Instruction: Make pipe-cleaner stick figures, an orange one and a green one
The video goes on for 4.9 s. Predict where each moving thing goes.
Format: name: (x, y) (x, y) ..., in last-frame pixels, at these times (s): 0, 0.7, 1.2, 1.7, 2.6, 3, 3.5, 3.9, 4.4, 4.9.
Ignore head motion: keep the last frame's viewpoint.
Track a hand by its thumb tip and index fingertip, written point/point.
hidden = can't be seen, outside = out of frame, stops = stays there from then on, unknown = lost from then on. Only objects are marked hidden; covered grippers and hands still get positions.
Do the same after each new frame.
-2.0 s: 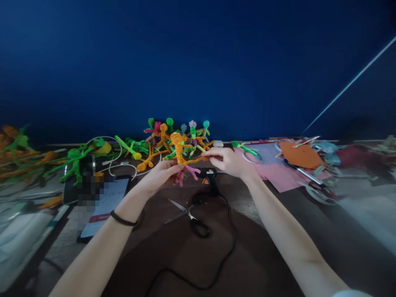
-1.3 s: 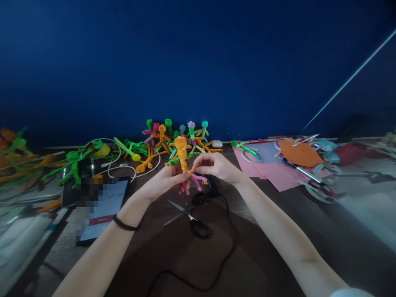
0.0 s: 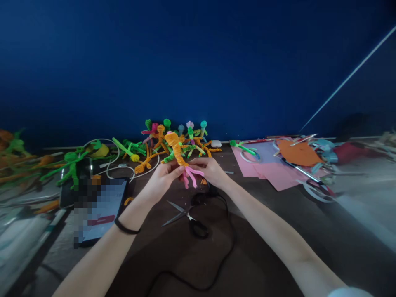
orange pipe-cleaner figure with green arms and pink legs: (179, 155) (171, 155) (180, 158) (184, 162) (172, 153) (181, 157) (181, 158) (175, 154) (181, 158) (174, 154)
left hand: (188, 168)/(189, 171) (180, 164)/(180, 167) (181, 168)/(180, 166) (184, 173)/(186, 169) (179, 163)/(179, 163) (180, 170)/(180, 175) (188, 175)/(188, 178) (183, 165)/(184, 164) (180, 169)/(181, 169) (183, 168)/(184, 169)
right hand: (188, 168)/(187, 170) (186, 179)/(180, 172) (190, 180)/(186, 184) (193, 165)/(191, 172) (184, 179)/(182, 183) (191, 171)/(194, 181) (190, 164)/(196, 174) (183, 172)/(184, 181) (190, 169)/(193, 178) (185, 168)/(191, 178)

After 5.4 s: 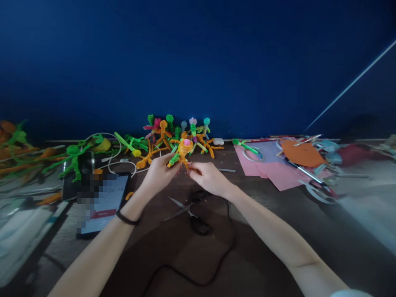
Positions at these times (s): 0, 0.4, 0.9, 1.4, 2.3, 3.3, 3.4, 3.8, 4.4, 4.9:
orange pipe-cleaner figure with green arms and pink legs: (183, 153) (179, 153) (172, 147) (183, 153) (176, 152) (175, 150) (173, 149) (178, 152) stops
right hand: (189, 173)/(189, 178) (194, 161)/(195, 166) (187, 167)/(184, 176) (187, 176)/(188, 184) (200, 161)/(191, 161) (190, 165)/(191, 173) (188, 167)/(189, 177) (187, 177)/(193, 185) (192, 167)/(196, 174) (183, 182)/(189, 188)

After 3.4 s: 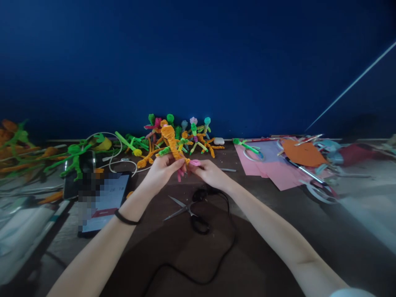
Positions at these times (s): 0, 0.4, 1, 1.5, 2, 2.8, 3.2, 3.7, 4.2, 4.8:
left hand: (187, 160)/(185, 168) (183, 163)/(181, 168) (188, 166)/(188, 166) (184, 162)/(182, 166) (189, 166)/(189, 169) (182, 158)/(181, 159) (187, 162)/(184, 160) (188, 170)/(187, 170) (192, 171)/(189, 168) (185, 165)/(183, 164)
right hand: (189, 166)/(190, 176) (188, 176)/(194, 184) (193, 166)/(197, 173) (184, 181)/(190, 187) (196, 162)/(200, 168) (189, 171)/(186, 175) (187, 172)/(185, 177) (195, 165)/(198, 175) (193, 170)/(199, 173) (185, 179)/(187, 182)

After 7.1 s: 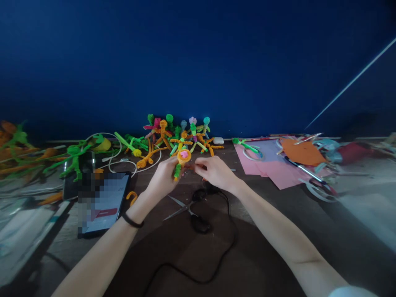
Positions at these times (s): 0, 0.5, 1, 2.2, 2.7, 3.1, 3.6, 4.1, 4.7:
orange pipe-cleaner figure with green arms and pink legs: (183, 160) (183, 162) (178, 157) (172, 154) (173, 153) (169, 155) (175, 158) (168, 150) (178, 153)
left hand: (183, 170)/(188, 169) (192, 176)/(192, 177) (193, 172)/(190, 171) (189, 170)/(185, 169) (186, 166)/(184, 164) (185, 162)/(183, 163) (183, 165)/(181, 168) (181, 157)/(179, 157) (186, 172)/(185, 172)
right hand: (195, 168)/(199, 175) (193, 167)/(199, 171) (193, 163)/(197, 170) (190, 171)/(193, 168) (191, 169)/(197, 166) (188, 166)/(190, 167) (187, 170)/(182, 171) (186, 172)/(189, 175) (191, 168)/(191, 169)

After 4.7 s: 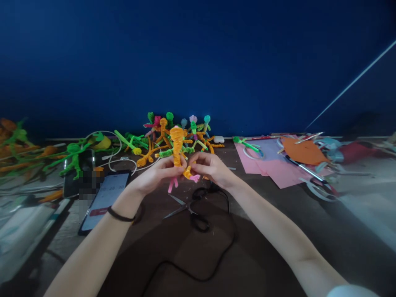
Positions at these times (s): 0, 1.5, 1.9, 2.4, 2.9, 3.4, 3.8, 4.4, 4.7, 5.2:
orange pipe-cleaner figure with green arms and pink legs: (178, 151) (186, 147) (193, 145) (184, 143) (188, 149) (200, 150) (199, 150) (200, 149) (196, 150) (195, 151)
left hand: (186, 170)/(185, 171) (194, 171)/(192, 167) (193, 167)/(189, 157) (189, 168)/(189, 157) (194, 171)/(190, 159) (193, 169)/(181, 162) (195, 170)/(189, 160) (190, 166)/(191, 165) (185, 162)/(183, 163) (193, 169)/(190, 168)
right hand: (191, 167)/(191, 167) (189, 162)/(192, 167) (193, 161)/(191, 163) (194, 162)/(192, 159) (191, 164)/(194, 160) (192, 161)/(192, 157) (193, 162)/(194, 154) (192, 161)/(193, 156) (192, 157)/(192, 168) (191, 161)/(191, 163)

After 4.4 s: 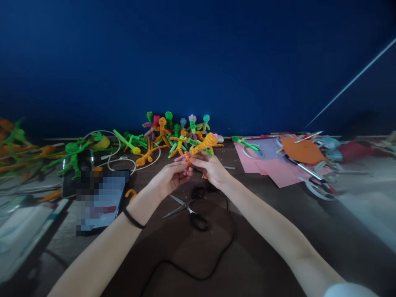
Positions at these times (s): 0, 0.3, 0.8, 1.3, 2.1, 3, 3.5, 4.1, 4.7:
orange pipe-cleaner figure with green arms and pink legs: (199, 148) (195, 149) (193, 150) (195, 146) (192, 142) (196, 144) (189, 142) (196, 146) (198, 149)
left hand: (188, 165)/(190, 165) (184, 162)/(182, 162) (192, 169)/(189, 168) (190, 164)/(189, 160) (189, 168)/(187, 156) (186, 163)/(189, 158) (186, 167)/(185, 157) (187, 162)/(187, 160) (189, 166)/(189, 165)
right hand: (190, 160)/(192, 155) (191, 156)/(191, 167) (190, 160)/(189, 162) (192, 156)/(192, 158) (192, 158)/(191, 155) (193, 156)/(193, 158) (195, 158)/(201, 164) (198, 161)/(190, 160) (197, 159)/(196, 160)

